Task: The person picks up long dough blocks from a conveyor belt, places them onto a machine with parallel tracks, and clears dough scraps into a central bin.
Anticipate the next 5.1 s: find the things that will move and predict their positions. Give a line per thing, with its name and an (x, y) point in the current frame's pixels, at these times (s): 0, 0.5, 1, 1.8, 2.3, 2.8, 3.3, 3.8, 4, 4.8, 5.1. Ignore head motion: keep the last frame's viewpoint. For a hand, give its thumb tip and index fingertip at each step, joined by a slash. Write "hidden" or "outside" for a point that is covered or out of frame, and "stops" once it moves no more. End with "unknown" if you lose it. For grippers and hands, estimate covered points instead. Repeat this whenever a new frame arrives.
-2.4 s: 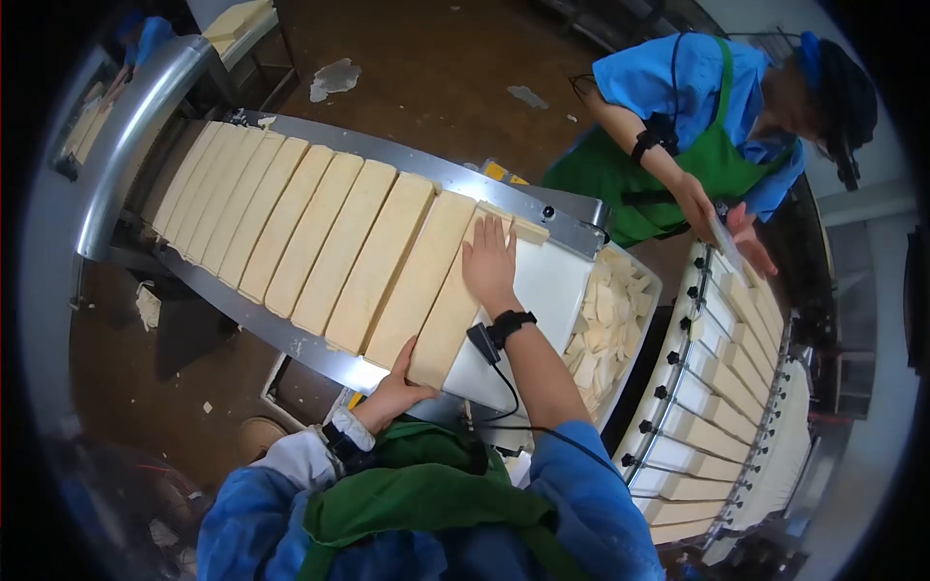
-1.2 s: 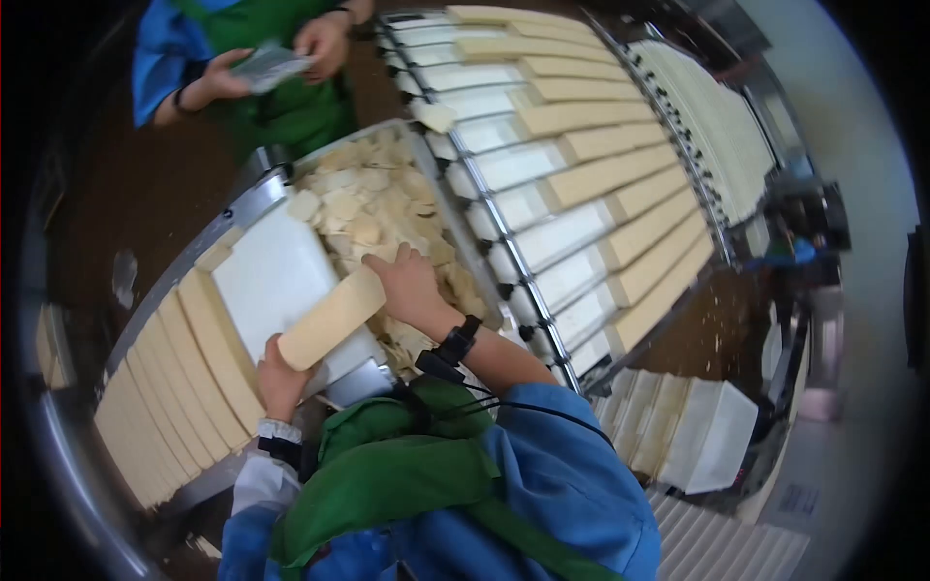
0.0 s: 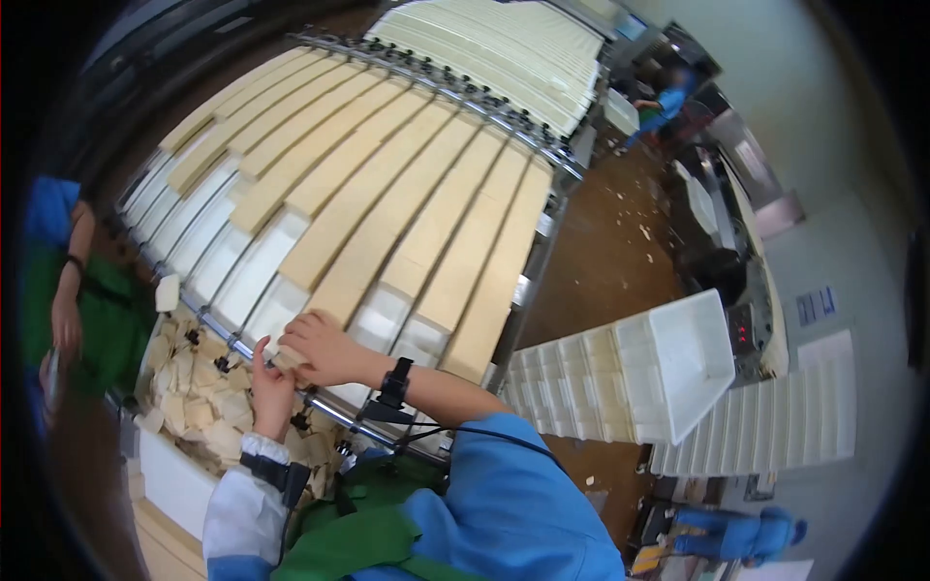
long dough block: (353, 273) (358, 267) (337, 213) stops
long dough block: (171, 540) (171, 540) (194, 533) (204, 530) (215, 508) (211, 360) (256, 264) (257, 258) (256, 263) (275, 238) (275, 238)
left hand: (289, 372)/(269, 339) (209, 488)/(179, 480) (250, 580)/outside (236, 575)/(223, 565) (242, 555)/(210, 545) (193, 435)/(160, 415) (209, 316)/(191, 303) (209, 323)/(190, 310) (207, 334)/(185, 323) (246, 576)/outside outside
right hand: (300, 372)/(282, 347) (305, 361)/(280, 322) (175, 522)/(154, 508) (153, 520)/(136, 494) (201, 485)/(180, 462) (228, 320)/(202, 290) (233, 281)/(241, 255) (209, 312)/(204, 292) (205, 324)/(194, 316) (190, 431)/(179, 426) (169, 542)/(153, 531)

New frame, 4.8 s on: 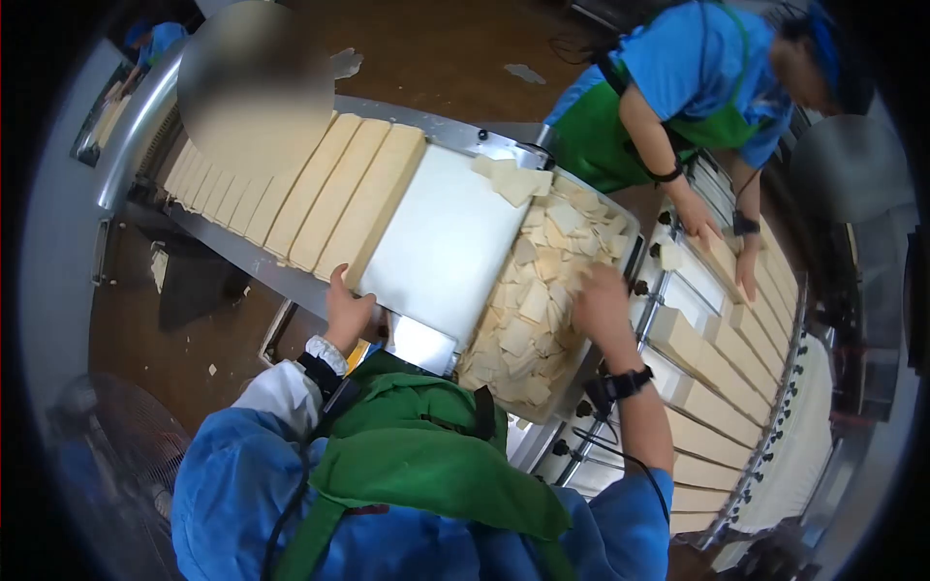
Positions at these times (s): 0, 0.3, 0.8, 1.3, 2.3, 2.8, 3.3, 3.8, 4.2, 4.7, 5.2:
long dough block: (371, 203) (376, 206) (372, 219) (443, 260) (615, 445) (647, 459) (650, 459) (667, 459) stops
long dough block: (311, 186) (311, 186) (311, 186) (311, 186) (311, 186) (311, 186) (311, 186) (311, 186) (311, 186) (311, 186) (357, 200)
small dough chunk: hidden hidden hidden hidden hidden hidden (624, 448) (652, 421) (647, 409) hidden hidden
left hand: (369, 295)/(347, 268) (350, 282)/(329, 253) (345, 276)/(337, 250) (381, 290)/(384, 243) (588, 470)/(610, 435) (614, 450)/(622, 422) (599, 441)/(623, 422) (549, 374)/(562, 334) (511, 362)/(522, 326) (396, 306)/(386, 271) (338, 279)/(319, 246)
right hand: (581, 295)/(582, 278) (401, 188)/(409, 162) (382, 153)/(401, 130) (478, 238)/(528, 221) (637, 468)/(669, 438) (616, 471)/(624, 470) (614, 453)/(635, 459) (642, 426)/(660, 428) (637, 414)/(648, 424) (637, 384)/(684, 381) (379, 169)/(391, 138)

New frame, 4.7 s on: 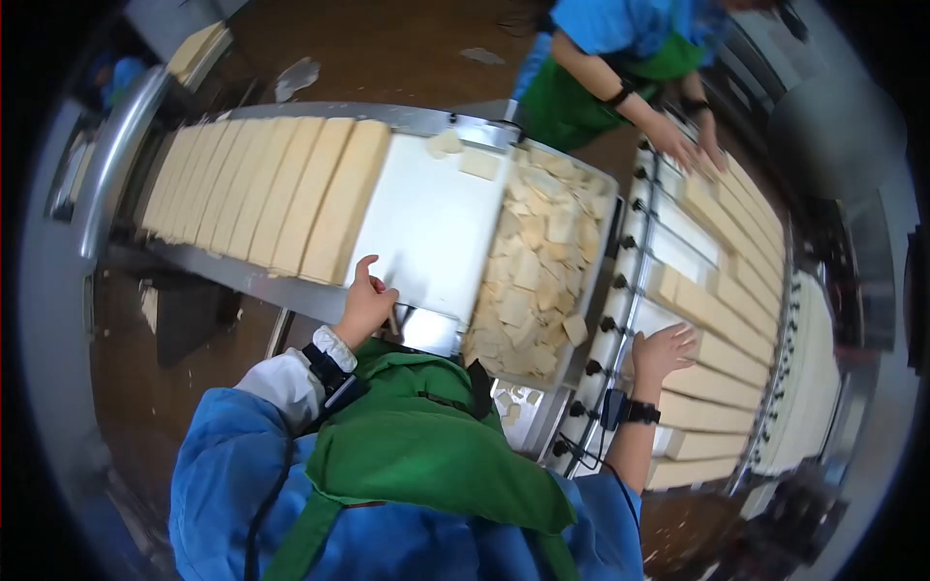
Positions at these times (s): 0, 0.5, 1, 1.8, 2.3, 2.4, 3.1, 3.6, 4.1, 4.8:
long dough block: (346, 200) (335, 196) (338, 205) (431, 271) (627, 446) (627, 447) (629, 445) (626, 445) (656, 445) (673, 432)
thin square dough scrap: hidden hidden hidden hidden hidden hidden hidden (668, 435) (679, 461) (618, 436)
square dough scrap: hidden hidden hidden hidden hidden hidden hidden hidden (615, 436) (579, 335)
left hand: (394, 294)/(378, 262) (332, 279)/(308, 250) (335, 278)/(329, 253) (379, 285)/(383, 239) (578, 458)/(596, 418) (588, 464)/(599, 427) (594, 463)/(605, 432) (596, 458)/(604, 427) (618, 440)/(625, 418) (549, 326)/(563, 305)
right hand: (639, 336)/(685, 326) (357, 165)/(364, 134) (350, 151)/(368, 126) (480, 295)/(496, 262) (648, 469)/(668, 441) (645, 464)/(665, 434) (666, 434)/(663, 431) (666, 438)/(668, 438) (685, 466)/(685, 462) (621, 437)/(616, 436)

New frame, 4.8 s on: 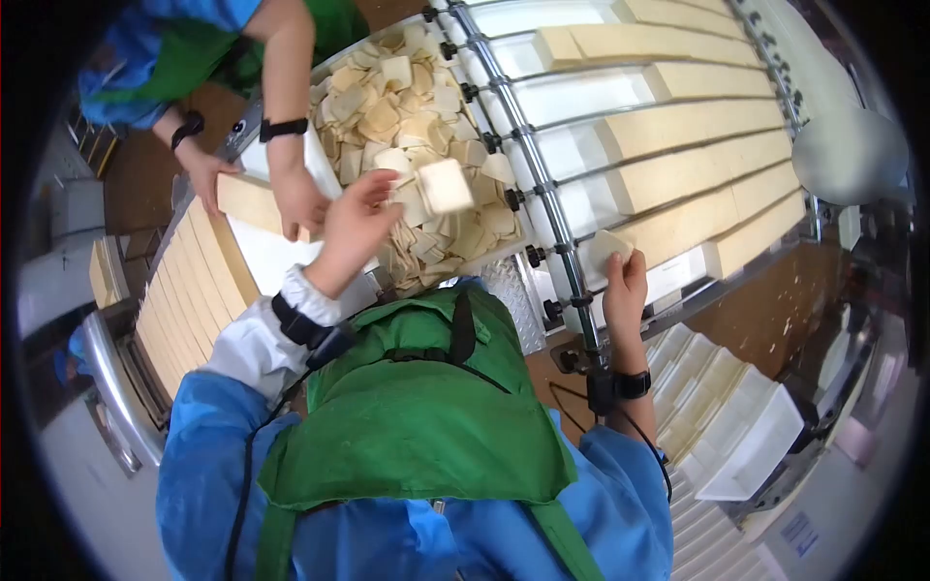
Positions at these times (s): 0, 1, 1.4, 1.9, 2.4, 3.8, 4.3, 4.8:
long dough block: (201, 276) (232, 265) (227, 269) (268, 239) (368, 181) (612, 79) (612, 90) (612, 90)
long dough block: (219, 278) (219, 278) (219, 278) (219, 278) (219, 278) (219, 278) (219, 278) (241, 271)
left hand: (398, 209)/(397, 177) (260, 330)/(245, 313) (243, 323)/(238, 311) (272, 301)/(249, 272) (313, 239)/(297, 196) (416, 71)/(377, 35) (266, 309)/(238, 306) (255, 333)/(234, 323)
right hand: (614, 254)/(611, 255) (199, 237)/(193, 212) (199, 235)/(193, 207) (260, 220)/(276, 177) (450, 153)/(432, 102) (533, 106)/(526, 70) (258, 257)/(239, 241) (200, 243)/(190, 220)

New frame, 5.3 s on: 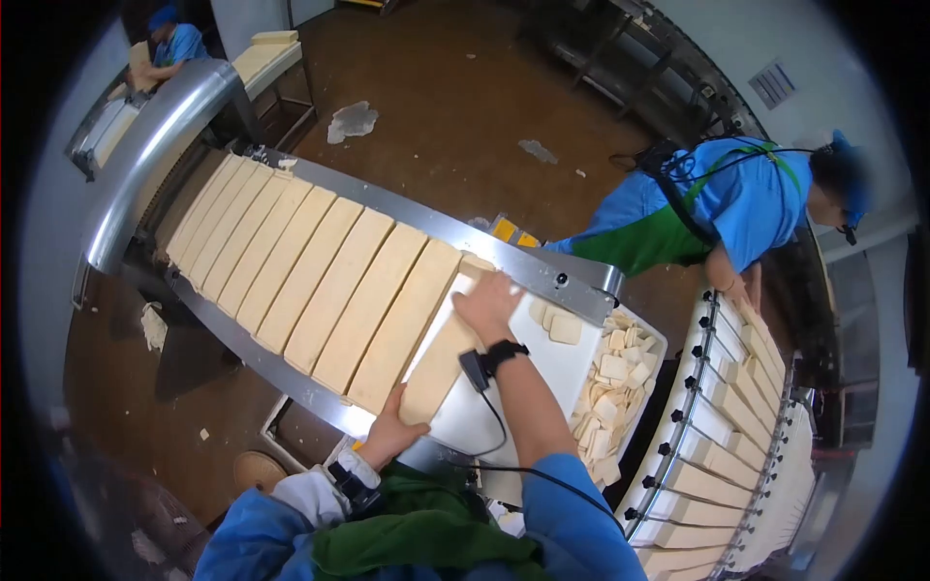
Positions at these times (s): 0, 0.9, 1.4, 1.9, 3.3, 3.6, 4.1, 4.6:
long dough block: (443, 353) (620, 544) outside outside (664, 578) stops
long dough block: (405, 325) (405, 325) (405, 325) (405, 325) (443, 354) (450, 358) (513, 399) (648, 415)
left hand: (428, 428)/(403, 386) (594, 553)/(622, 524) outside outside/(630, 567) (428, 437)/(408, 391) (433, 433)/(413, 389) (460, 440)/(463, 389) (625, 426)/(646, 394)
right hand: (459, 296)/(489, 276) (642, 566)/(667, 552) outside/(664, 574) outside (452, 298)/(474, 270) (464, 286)/(486, 265) (560, 384)/(597, 370) (691, 440)/(705, 416)

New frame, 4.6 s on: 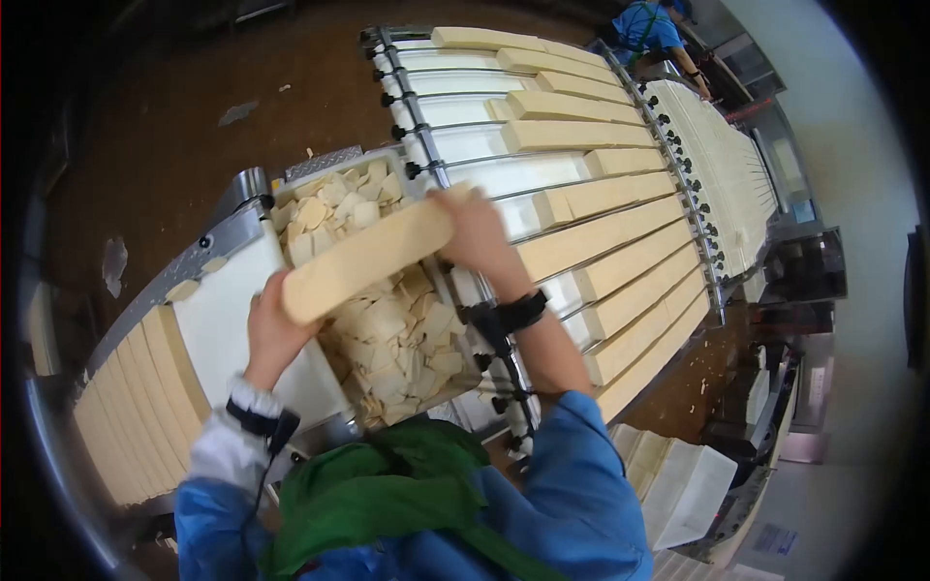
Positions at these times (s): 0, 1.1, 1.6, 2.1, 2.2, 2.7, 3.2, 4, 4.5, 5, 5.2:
long dough block: (371, 259) (558, 167) stops
long dough block: (177, 366) (177, 366) (177, 366) (177, 366) (177, 366) (177, 366) (196, 400) (257, 376) (474, 357) (566, 310) (572, 306)
left hand: (314, 316)/(291, 270) (490, 175)/(482, 170) (339, 309)/(319, 262) (339, 260)/(344, 231) (342, 262)/(346, 232) (281, 395)/(258, 364) (250, 460)/(216, 447) (263, 433)/(229, 402) (400, 405)/(387, 352) (526, 352)/(497, 300) (507, 336)/(476, 297)
right hand: (446, 235)/(430, 195) (592, 269)/(598, 243) (366, 355)/(351, 292) (371, 330)/(351, 298) (369, 331)/(350, 301) (308, 327)/(297, 280) (173, 348)/(164, 313) (288, 351)/(283, 304) (533, 336)/(534, 298) (576, 307)/(586, 289) (536, 339)/(546, 329)

